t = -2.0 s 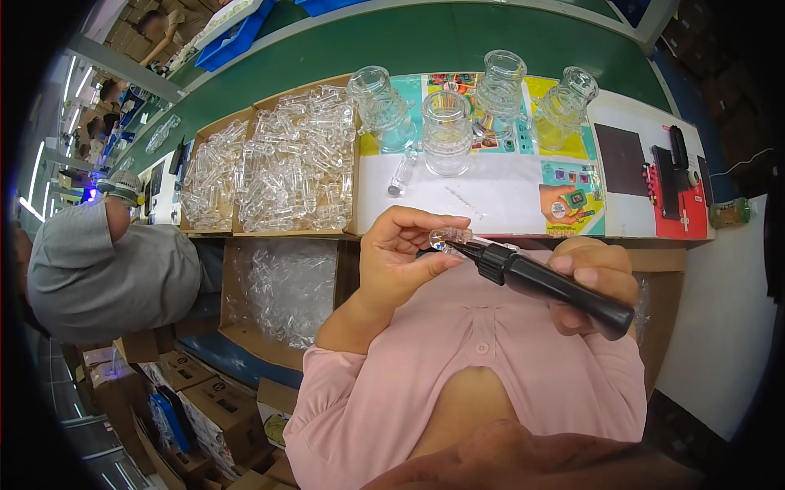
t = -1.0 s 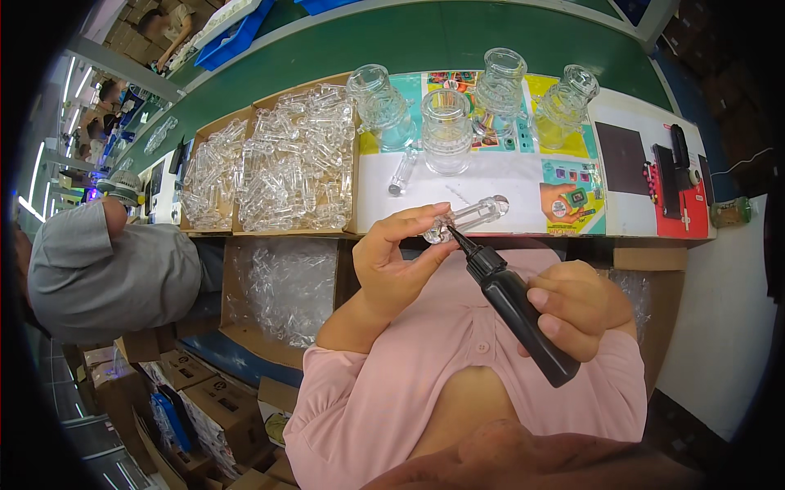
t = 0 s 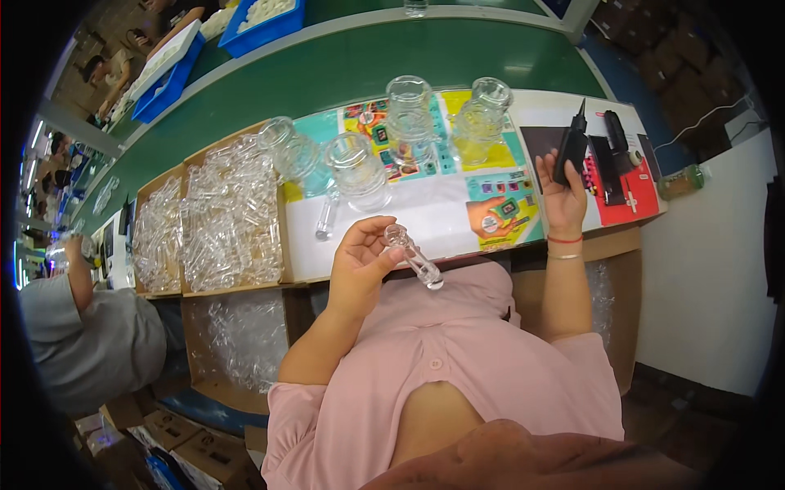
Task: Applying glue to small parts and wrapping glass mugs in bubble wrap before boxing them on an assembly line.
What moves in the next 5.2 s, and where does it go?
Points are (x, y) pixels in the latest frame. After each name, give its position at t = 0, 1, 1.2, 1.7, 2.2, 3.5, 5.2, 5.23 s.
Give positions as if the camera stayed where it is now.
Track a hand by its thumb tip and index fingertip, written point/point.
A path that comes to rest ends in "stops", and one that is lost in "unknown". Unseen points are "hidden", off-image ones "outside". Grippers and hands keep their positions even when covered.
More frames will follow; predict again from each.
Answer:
black glue bottle: (572, 149) (546, 143) stops
small clear glass handle: (413, 257) (433, 250) (442, 251) (520, 204) (538, 218) hidden hidden hidden
small clear glass handle: (328, 214) (328, 214) (328, 214) (328, 214) (328, 214) (328, 214) (448, 206) (448, 210)
clear glass mug: (481, 119) (481, 119) (481, 119) (481, 119) (504, 154) (462, 381) (272, 281) (281, 275)
left hand: (401, 254)/(391, 221) (425, 237)/(423, 230) (436, 233)/(435, 228) (480, 183)/(448, 137) (494, 204)/(465, 159) (434, 370)/(462, 335) (294, 310)/(279, 246) (303, 309)/(286, 242)
right hand: (571, 165)/(566, 149) (523, 229)/(535, 192) (449, 256)/(447, 214) (534, 198)/(544, 171) (553, 210)/(556, 181) (518, 335)/(448, 320) (465, 221)/(472, 214) (463, 222)/(467, 214)

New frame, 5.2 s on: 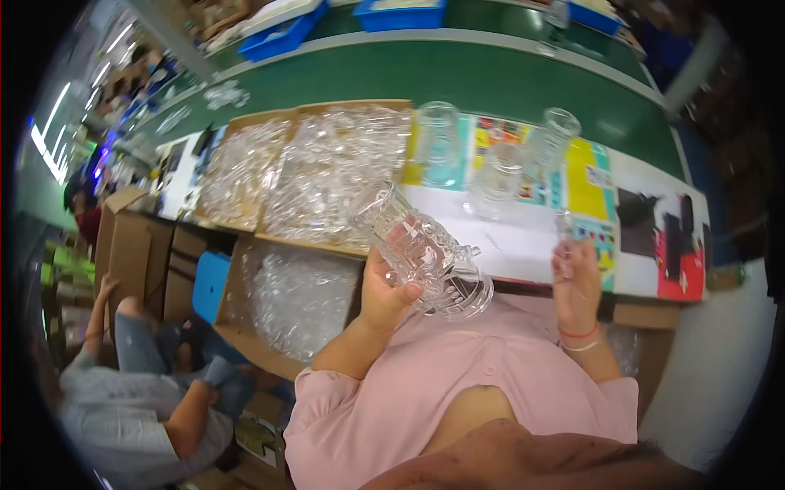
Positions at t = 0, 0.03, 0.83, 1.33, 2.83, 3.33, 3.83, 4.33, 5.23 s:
black glue bottle: (635, 208) (635, 208) (635, 208) (635, 208) (635, 208) (635, 208) (635, 208) (635, 208) (603, 263)
small clear glass handle: hidden hidden (481, 292) (474, 284) hidden hidden (388, 75) stops
small clear glass handle: (565, 238) (564, 241) (573, 271) (570, 277) (455, 47) (439, 58) (431, 71) stops
clear glass mug: (421, 251) (437, 248) (555, 258) (548, 255) (431, 31) (414, 51) (409, 66) stops
small clear glass handle: hidden hidden hidden hidden hidden hidden hidden (243, 150) (519, 257)
left hand: (418, 286)/(404, 222) (429, 287)/(413, 221) (518, 291)/(490, 221) (514, 295)/(488, 221) (426, 51)/(402, 35) (410, 75)/(403, 58) (239, 190)/(238, 181) (227, 166)/(226, 151) (500, 273)/(495, 245)
right hand: (578, 254)/(583, 251) (575, 255)/(577, 249) (573, 281)/(568, 247) (568, 294)/(572, 262) (557, 271)/(567, 250) (565, 272)/(571, 251) (568, 268)/(571, 247) (579, 268)/(591, 251) (601, 285)/(616, 249)

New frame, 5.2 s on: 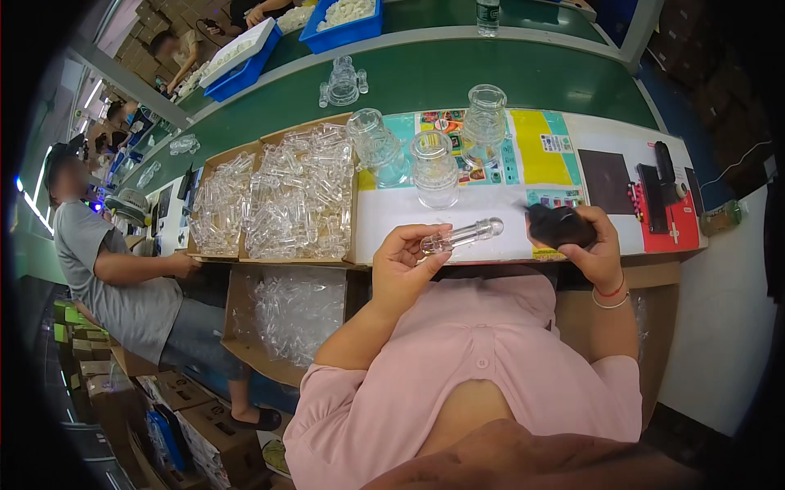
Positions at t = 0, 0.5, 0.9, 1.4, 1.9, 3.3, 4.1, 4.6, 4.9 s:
black glue bottle: (559, 227) (580, 203) (549, 249) (544, 263) (545, 258) (537, 324) (529, 323) (525, 317) (527, 309)
small clear glass handle: (462, 236) (482, 237) (478, 238) (476, 236) (474, 238) (457, 272) (465, 269) (457, 268) (458, 264)
left hand: (446, 255)/(436, 229) (467, 267)/(448, 241) (465, 271)/(445, 247) (465, 274)/(444, 248) (460, 274)/(444, 251) (456, 292)/(457, 251) (451, 285)/(441, 248) stops
right hand: (563, 250)/(573, 210) (622, 191)/(590, 178) (579, 254)/(561, 218) (565, 270)/(560, 230) (568, 265)/(558, 229) (534, 358)/(556, 319) (522, 352)/(547, 323) (520, 355)/(543, 319) (523, 347)/(545, 307)

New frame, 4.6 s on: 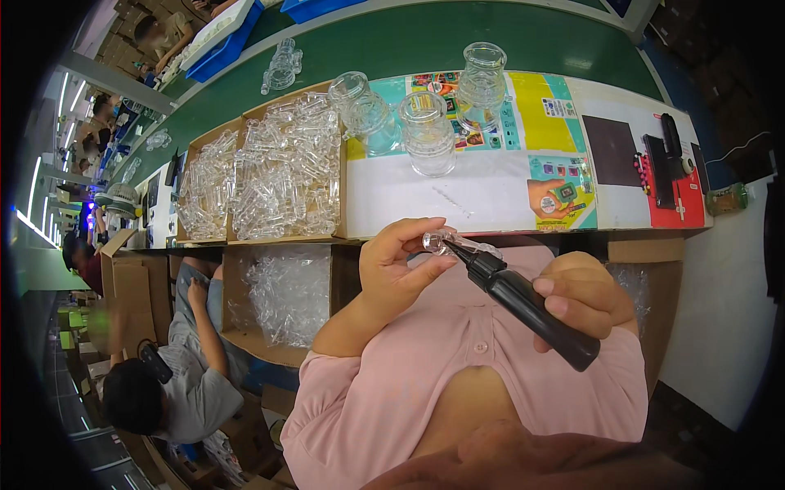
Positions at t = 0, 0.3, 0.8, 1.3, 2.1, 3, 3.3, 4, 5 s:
black glue bottle: (532, 307) (536, 299) (551, 169) (562, 181) (561, 181) (539, 263) (542, 258) (551, 257) (554, 294)
small clear glass handle: (454, 244) (455, 239) (421, 205) (397, 173) stops
small clear glass handle: hidden hidden hidden hidden (331, 183) (462, 199) (463, 201) (462, 210) (464, 269)
left hand: (449, 262)/(436, 221) (446, 258)/(430, 220) (420, 205)/(402, 176) (405, 174)/(388, 160) (330, 201)/(314, 189) (451, 239)/(428, 210) (450, 241)/(430, 212) (444, 245)/(439, 220) (447, 275)/(439, 225)
right hand: (525, 344)/(552, 308) (529, 334)/(555, 294) (574, 154)/(557, 148) (576, 165)/(559, 163) (581, 162)/(561, 164) (537, 275)/(554, 225) (542, 275)/(560, 224) (552, 268)/(560, 226) (554, 321)/(577, 277)

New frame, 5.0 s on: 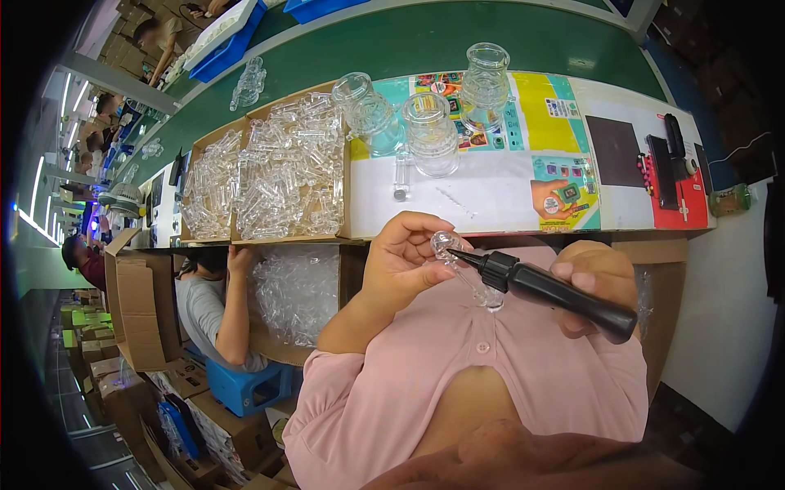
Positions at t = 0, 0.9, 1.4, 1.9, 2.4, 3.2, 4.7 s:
black glue bottle: (557, 295) (525, 315) (557, 171) (638, 134) (628, 132) stops
small clear glass handle: (467, 269) (453, 241) (457, 225) (464, 225) (469, 228) (498, 177) hidden
clear glass mug: (432, 134) (432, 134) (432, 134) (432, 134) (432, 134) (432, 134) (502, 302)
left hand: (451, 275)/(443, 226) (452, 259)/(428, 225) (454, 245)/(432, 216) (454, 217)/(454, 193) (461, 207)/(466, 192) (442, 175)/(402, 141) (487, 328)/(508, 266)
right hand: (557, 322)/(580, 278) (538, 320)/(548, 314) (594, 155)/(572, 131) (643, 147)/(636, 136) (621, 135)/(636, 131) (511, 163)/(508, 147) (556, 281)/(503, 232)

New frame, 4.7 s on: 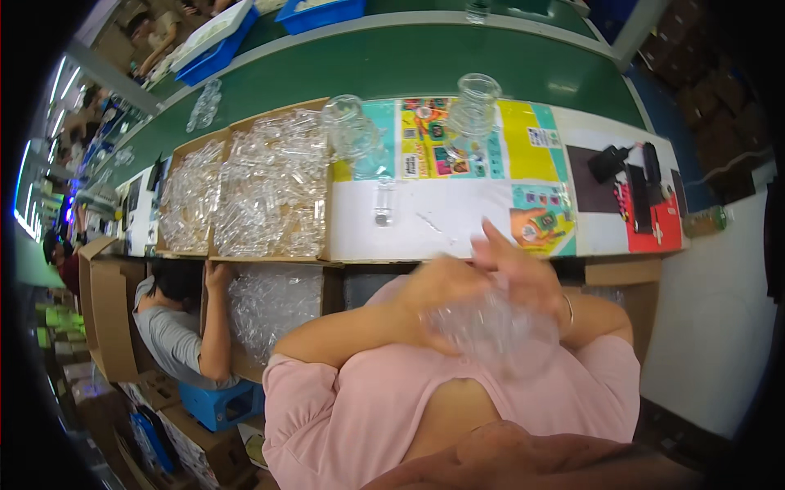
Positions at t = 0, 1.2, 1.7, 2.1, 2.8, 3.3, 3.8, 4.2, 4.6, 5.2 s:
small clear glass handle: (384, 201) (384, 201) (400, 198) (446, 234) (465, 251) hidden hidden hidden (356, 57) (342, 54)
small clear glass handle: hidden hidden hidden (354, 274) (378, 279) hidden hidden hidden hidden (305, 78)
clear glass mug: (491, 331) (356, 245) (330, 233) (376, 230) (408, 243) (462, 361) (313, 242) (297, 46) (329, 54) (318, 57)
left hand: (467, 350)/(491, 292) (326, 265)/(329, 207) (346, 268)/(316, 218) (393, 286)/(364, 209) (420, 295)/(399, 219) (446, 370)/(462, 363) (373, 227)/(347, 175) (303, 48)/(276, 47) (328, 57)/(314, 48) (226, 208)/(222, 215)
right hand: (539, 309)/(490, 262) (412, 285)/(383, 244) (421, 195)/(409, 186) (453, 247)/(434, 219) (471, 274)/(450, 223) (514, 359)/(452, 337) (509, 210)/(494, 186) (511, 242)/(513, 226) stops

